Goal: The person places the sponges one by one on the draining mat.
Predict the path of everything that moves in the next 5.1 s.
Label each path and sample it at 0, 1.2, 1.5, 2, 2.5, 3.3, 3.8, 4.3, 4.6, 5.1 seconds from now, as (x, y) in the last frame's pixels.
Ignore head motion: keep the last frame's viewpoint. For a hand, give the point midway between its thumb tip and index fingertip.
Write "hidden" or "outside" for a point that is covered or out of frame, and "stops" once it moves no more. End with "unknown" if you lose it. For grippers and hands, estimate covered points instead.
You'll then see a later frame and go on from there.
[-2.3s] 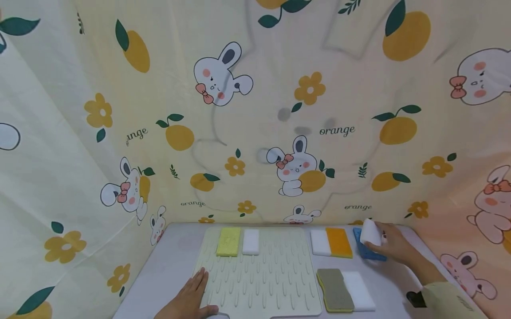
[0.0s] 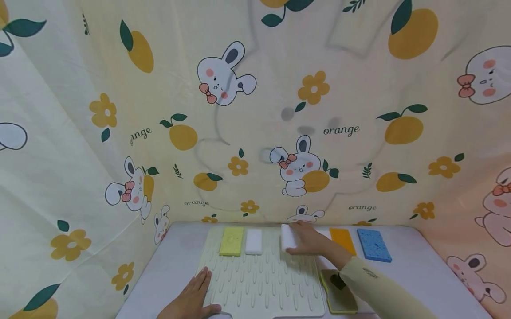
white sponge: (289, 237) (275, 240) stops
right hand: (292, 237) (278, 240) (278, 241) (278, 241) (280, 240) (292, 240) (304, 239) (321, 238) (333, 239) (357, 241)

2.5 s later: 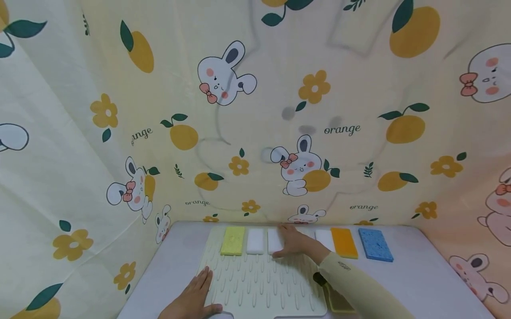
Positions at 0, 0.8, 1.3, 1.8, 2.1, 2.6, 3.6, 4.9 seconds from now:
right hand: (281, 240) (293, 239) (305, 239) (322, 238) (334, 239) (358, 240) (379, 244) (378, 245)

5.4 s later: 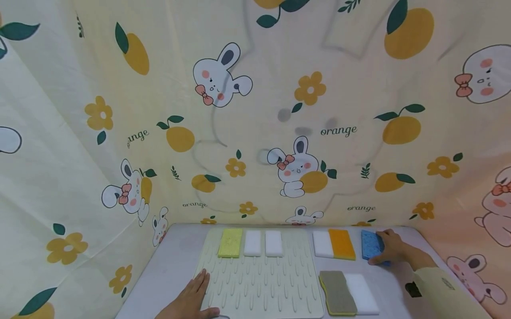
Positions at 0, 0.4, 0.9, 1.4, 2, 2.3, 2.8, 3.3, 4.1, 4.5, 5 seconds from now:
blue sponge: (374, 246) (375, 247) (373, 246) (367, 243) (352, 241) (341, 240) (324, 241) (313, 243) (301, 242) (299, 242) (296, 243)
right hand: (377, 247) (377, 248) (377, 246) (371, 243) (355, 242) (344, 241) (327, 241) (315, 242) (305, 242) (303, 240) (299, 240)

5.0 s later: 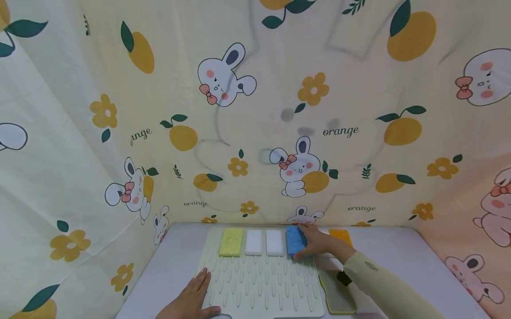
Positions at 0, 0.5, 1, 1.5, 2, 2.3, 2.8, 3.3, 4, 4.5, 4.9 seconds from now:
right hand: (300, 240) (299, 242) (299, 241) (307, 241) (322, 249) (330, 257) (342, 268) (346, 276) (358, 289) (362, 291) (362, 292)

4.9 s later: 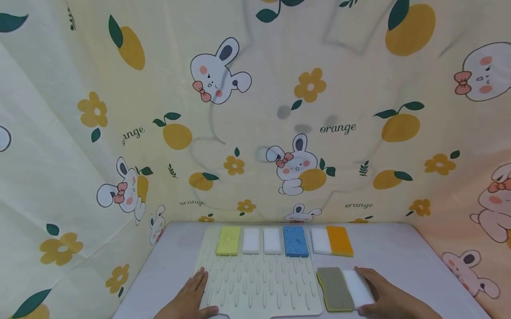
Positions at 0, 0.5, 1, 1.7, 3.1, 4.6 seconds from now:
white sponge: (359, 288) (358, 288) (360, 285) (354, 273) (309, 264) (253, 270)
right hand: (359, 289) (360, 288) (362, 285) (355, 270) (312, 261) (258, 268)

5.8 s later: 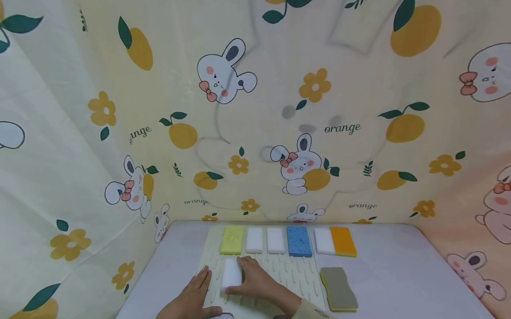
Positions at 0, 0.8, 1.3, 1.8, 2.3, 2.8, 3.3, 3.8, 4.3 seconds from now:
right hand: (236, 274) (235, 274) (237, 273) (245, 269) (263, 272) (286, 268) (308, 271) (329, 275) (338, 279)

